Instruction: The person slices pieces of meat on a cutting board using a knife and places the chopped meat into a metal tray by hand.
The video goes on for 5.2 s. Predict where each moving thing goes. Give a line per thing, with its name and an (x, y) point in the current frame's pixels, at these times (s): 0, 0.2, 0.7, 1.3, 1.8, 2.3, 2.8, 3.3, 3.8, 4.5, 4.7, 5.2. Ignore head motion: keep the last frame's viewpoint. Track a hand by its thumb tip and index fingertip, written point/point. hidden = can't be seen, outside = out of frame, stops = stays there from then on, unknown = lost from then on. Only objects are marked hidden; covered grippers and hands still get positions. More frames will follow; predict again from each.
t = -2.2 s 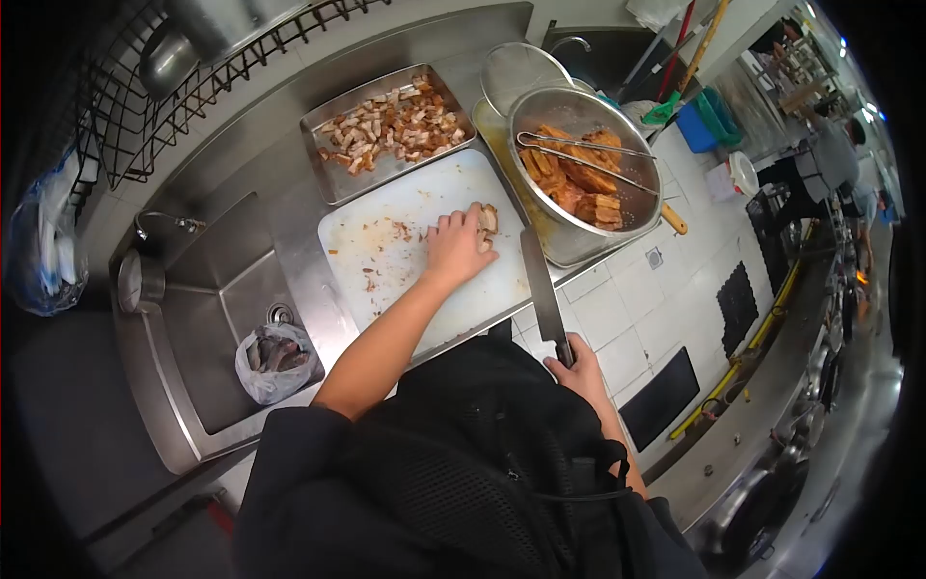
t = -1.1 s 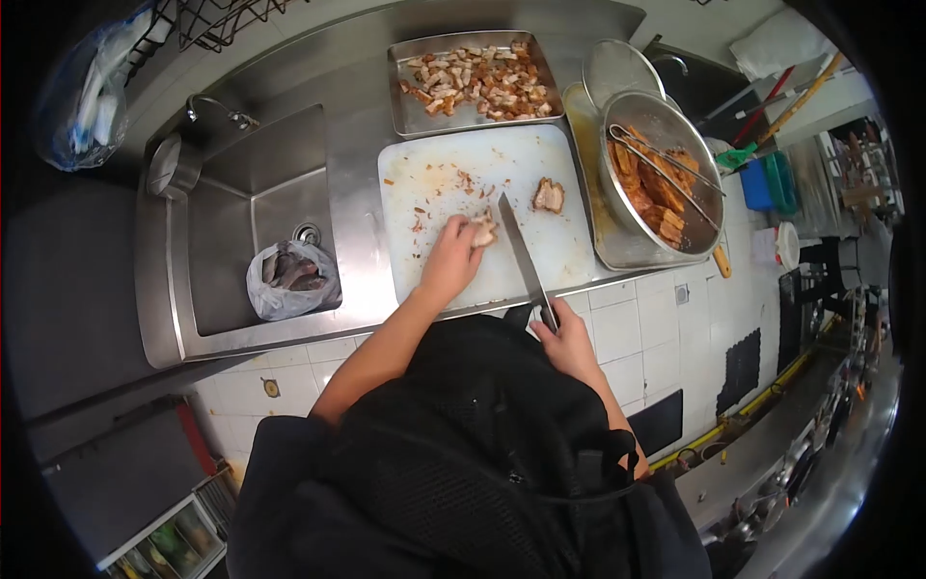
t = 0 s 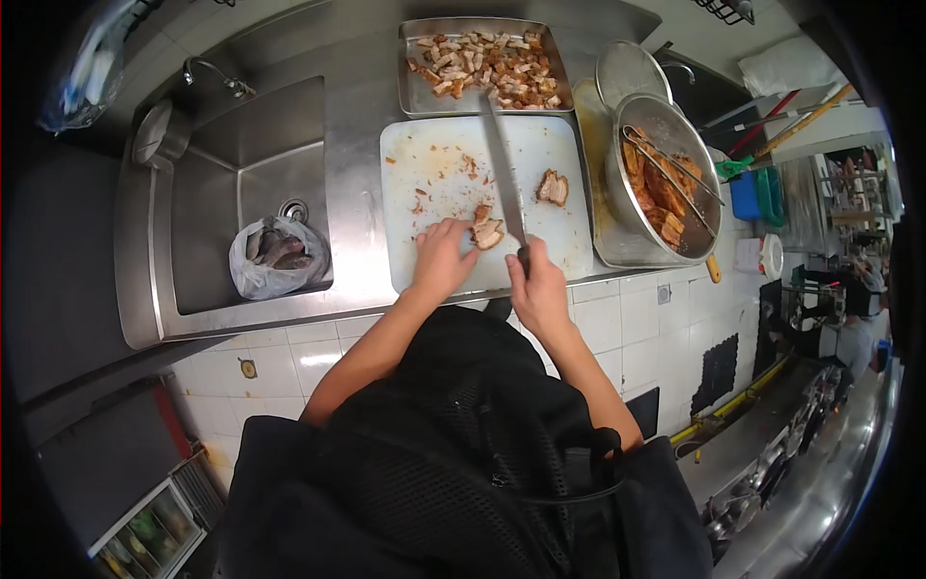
large kitchen knife with black handle: (506, 185) (493, 213) (489, 219) (553, 293) (518, 263) (556, 159) (588, 275) (559, 261) (516, 239) (506, 216) (509, 223) (492, 213)
small slice of cooked pork: (488, 230) (485, 233) (485, 236) (492, 230) (487, 213) (474, 76) hidden hidden hidden hidden hidden hidden
thick slice of cooked pork with brown crust: (551, 187) (551, 187) (551, 187) (551, 187) (551, 187) (551, 187) (554, 191) (495, 233) stops
left hand: (475, 250)/(468, 220) (479, 250)/(473, 223) (472, 253)/(467, 225) (473, 251)/(487, 192) (484, 237)/(484, 185) (487, 107)/(479, 84) (551, 186)/(564, 174) (465, 250)/(470, 219) (493, 248)/(490, 219) (498, 248)/(493, 229) (490, 247)/(484, 225) (489, 243)/(483, 229)
right hand: (508, 258)/(523, 240) (505, 265)/(518, 260) (496, 268)/(511, 262) (546, 332)/(547, 324) (524, 300)/(521, 295) (542, 210)/(561, 191) (568, 337)/(587, 319) (556, 329)/(571, 306) (532, 296)/(545, 283) (517, 263)/(530, 251) (525, 281)/(539, 267) (502, 267)/(513, 249)

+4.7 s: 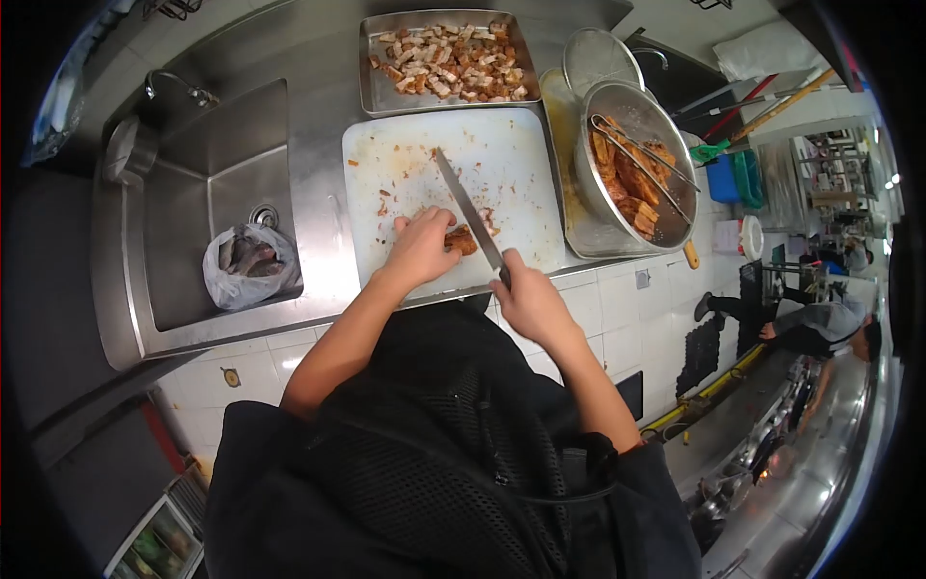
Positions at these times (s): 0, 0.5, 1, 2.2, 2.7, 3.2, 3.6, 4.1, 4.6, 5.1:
large kitchen knife with black handle: (475, 221) (459, 211) (477, 230) (474, 267) (448, 209) (540, 266) (500, 277) (509, 183) (544, 253) (545, 258)
thick slice of cooked pork with brown crust: (463, 237) (462, 236) (463, 238) (469, 231) (469, 228) (475, 232) (479, 223) (424, 81) hidden hidden
left hand: (457, 246)/(450, 224) (456, 242)/(450, 228) (446, 239)/(440, 217) (448, 245)/(443, 231) (443, 245)/(440, 233) (448, 250)/(476, 204) (467, 248)/(488, 201) (438, 113)/(434, 70) (589, 128)/(613, 105) (648, 207)/(666, 222)
right hand: (494, 281)/(508, 266) (471, 265)/(482, 247) (494, 293)/(509, 277) (494, 327)/(507, 308) (456, 263)/(469, 248) (537, 310)/(537, 306) (508, 311)/(504, 305) (498, 244)/(510, 237) (533, 303)/(545, 299) (540, 301)/(551, 290)

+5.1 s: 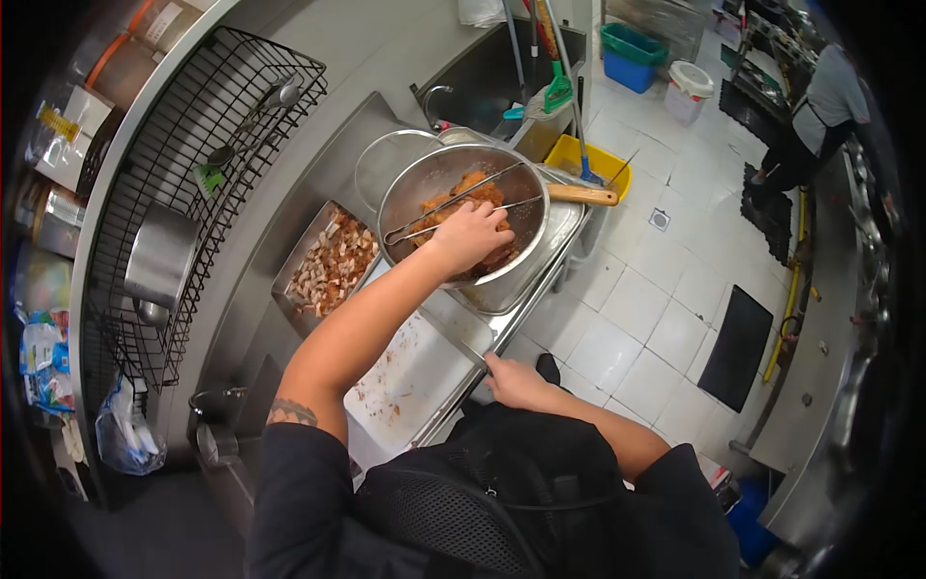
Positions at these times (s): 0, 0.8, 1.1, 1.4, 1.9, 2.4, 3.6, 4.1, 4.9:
large kitchen knife with black handle: (463, 347) (461, 337) (451, 343) (448, 343) (451, 348) (448, 338) (373, 370) (377, 388) (383, 367)
block of orange-brown fried pork: (496, 243) (392, 379) (392, 387) (399, 383) (396, 378) (402, 366) stops
left hand: (480, 241)/(509, 229) (388, 382)/(379, 362) (382, 383)/(360, 362) (385, 390)/(373, 383) (394, 394)/(366, 362) (410, 368)/(393, 352) (382, 381)/(373, 368) (384, 377)/(377, 371) (391, 377)/(383, 371)
right hand: (485, 379)/(492, 362) (491, 372)/(494, 353) (483, 379)/(483, 357) (476, 382)/(476, 361) (474, 383)/(474, 364) (479, 379)/(481, 361) (405, 395)/(405, 377) (408, 417)/(404, 399) (414, 394)/(416, 381)

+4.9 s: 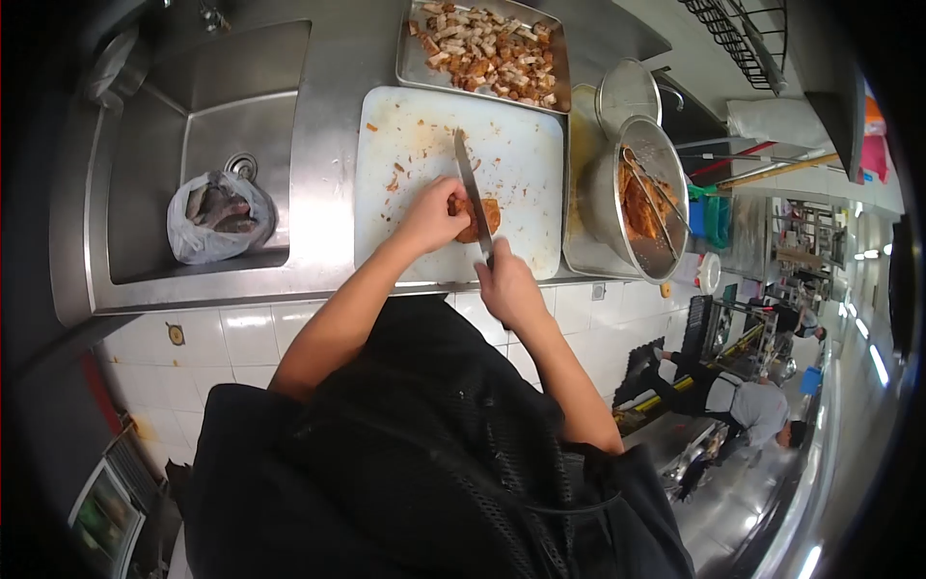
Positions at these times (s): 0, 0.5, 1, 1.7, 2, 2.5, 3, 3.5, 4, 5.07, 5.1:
large kitchen knife with black handle: (475, 200) (472, 206) (474, 227) (484, 237) (478, 227) (482, 221) (478, 208) (472, 212) (474, 201) (461, 200) (462, 202)
left hand: (463, 213)/(460, 198) (461, 213)/(461, 190) (531, 163)/(546, 143) (462, 226)/(463, 189) (463, 228)/(465, 191) (448, 217)/(445, 186) (454, 210)/(453, 188) (462, 213)/(455, 197) (463, 214)/(458, 198) (456, 217)/(451, 200) (455, 217)/(449, 201)
right hand: (480, 258)/(496, 251) (472, 265)/(486, 254) (474, 267)/(485, 252) (487, 300)/(501, 286) (483, 289)/(497, 279) (485, 280)/(499, 267) (491, 273)/(508, 253) (492, 290)/(506, 275) (483, 258)/(500, 248) (467, 263)/(480, 252) (467, 264)/(480, 252)

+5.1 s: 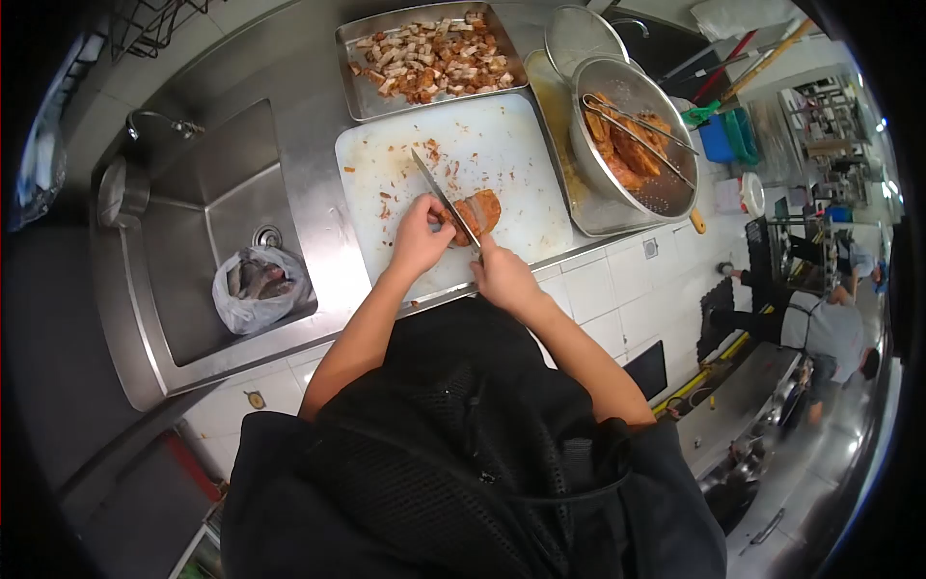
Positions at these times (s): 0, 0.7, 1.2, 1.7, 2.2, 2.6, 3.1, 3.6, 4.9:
large kitchen knife with black handle: (450, 207) (495, 271) (541, 225) (504, 192) (523, 217) (524, 199) (547, 222) stops
block of orange-brown fried pork: (475, 217) (476, 213) (481, 213) (481, 213) (483, 214) (481, 213) (488, 215) (493, 214) (509, 221)
left hand: (450, 223)/(439, 210) (421, 245)/(417, 231) (481, 197)/(471, 185) (475, 203)/(469, 194) (477, 205)/(472, 196) (474, 202)/(464, 194) (471, 225)/(468, 210) (491, 210)/(474, 183) (491, 219)/(487, 201)
right hand: (474, 263)/(484, 248) (528, 334)/(538, 319) (548, 272)/(565, 265) (530, 243)/(543, 231) (550, 261)/(560, 248) (555, 254)/(565, 238) (547, 274)/(561, 260) stops

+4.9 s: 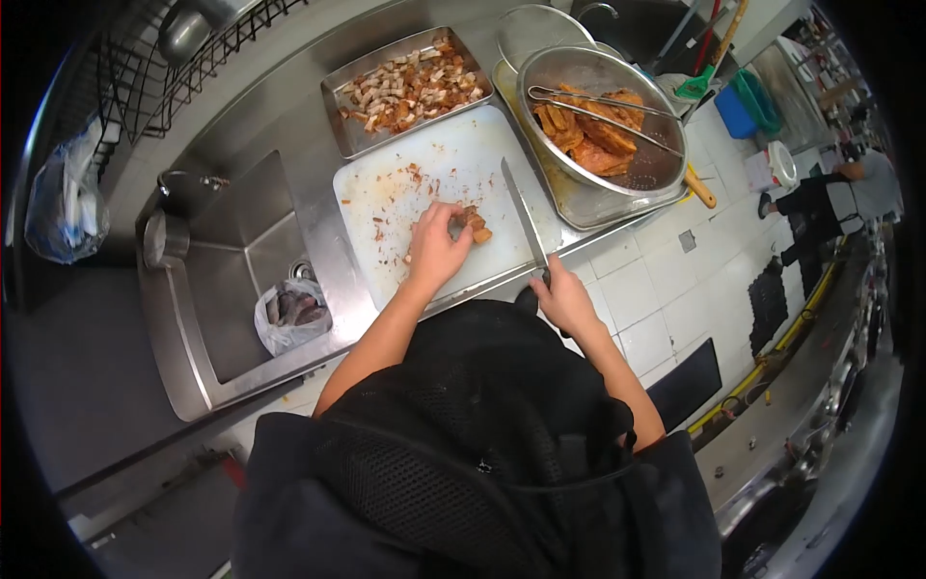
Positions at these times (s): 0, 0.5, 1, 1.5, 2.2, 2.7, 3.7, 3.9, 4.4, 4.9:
large kitchen knife with black handle: (527, 224) (481, 227) (481, 231) (498, 252) (471, 228) (478, 230) (425, 236) (505, 223) (535, 226) (512, 226)
block of orange-brown fried pork: (472, 224) (459, 231) (459, 228) (455, 230) (452, 225) (429, 203) (429, 203) (429, 203) (512, 225) (499, 214)
pale slices of pork belly: (409, 258) (409, 258) (409, 258) (409, 258) (409, 258) (409, 258) (428, 256) (401, 252) stops
left hand: (465, 226)/(458, 211) (466, 227)/(461, 216) (467, 226)/(460, 217) (467, 226)/(460, 220) (463, 229)/(459, 220) (447, 109)/(447, 101) (429, 253)/(402, 209) (458, 233)/(443, 187) (512, 244)/(497, 203) (503, 239)/(491, 207)
right hand: (535, 279)/(549, 264) (511, 275)/(521, 256) (516, 283)/(524, 267) (527, 302)/(533, 283) (495, 281)/(505, 266) (490, 267)/(502, 258) (456, 279)/(455, 250) (506, 270)/(516, 236) (554, 279)/(566, 268) (538, 285)/(546, 270)

